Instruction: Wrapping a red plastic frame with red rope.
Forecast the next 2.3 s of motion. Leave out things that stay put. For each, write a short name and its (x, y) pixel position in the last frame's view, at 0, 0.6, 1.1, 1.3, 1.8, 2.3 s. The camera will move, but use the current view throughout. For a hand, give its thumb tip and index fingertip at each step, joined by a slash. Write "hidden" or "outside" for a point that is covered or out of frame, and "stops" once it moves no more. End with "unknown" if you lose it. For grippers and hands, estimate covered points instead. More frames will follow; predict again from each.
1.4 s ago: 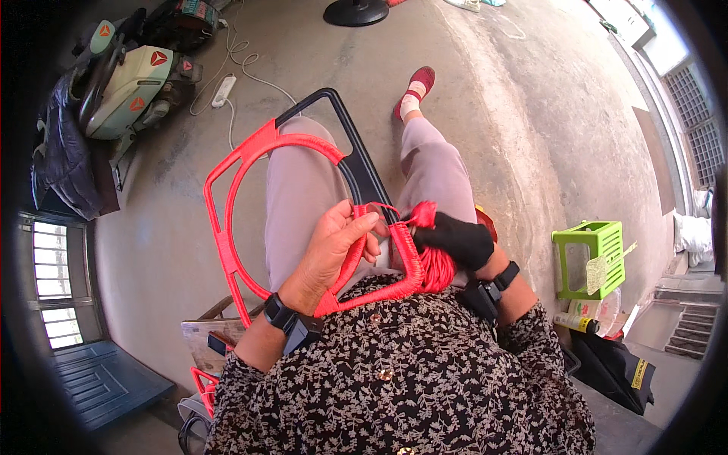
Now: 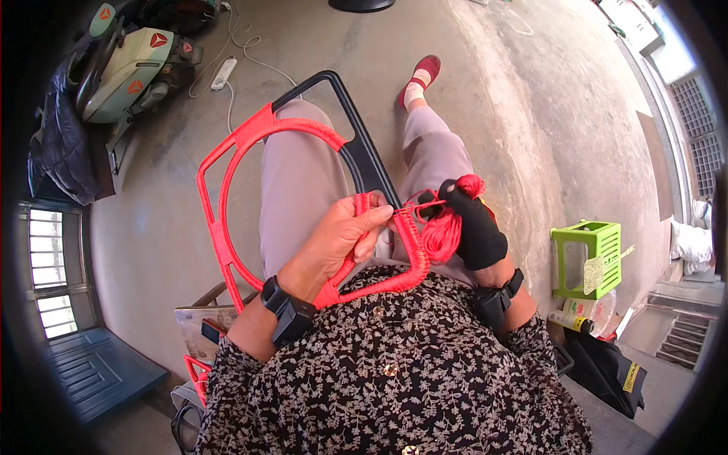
bundle of red rope: (447, 224) (452, 210) (462, 161) (409, 150) (403, 196) (377, 219)
left hand: (385, 206)/(383, 211) (392, 216)/(388, 215) (370, 197)/(380, 207) (362, 190)/(380, 199) (382, 232)/(395, 205) (391, 255)/(387, 203)
right hand: (448, 187)/(441, 189) (440, 187)/(442, 189) (462, 160)/(464, 142) (413, 197)/(409, 175) (429, 236)/(415, 231) (410, 237)/(403, 217)

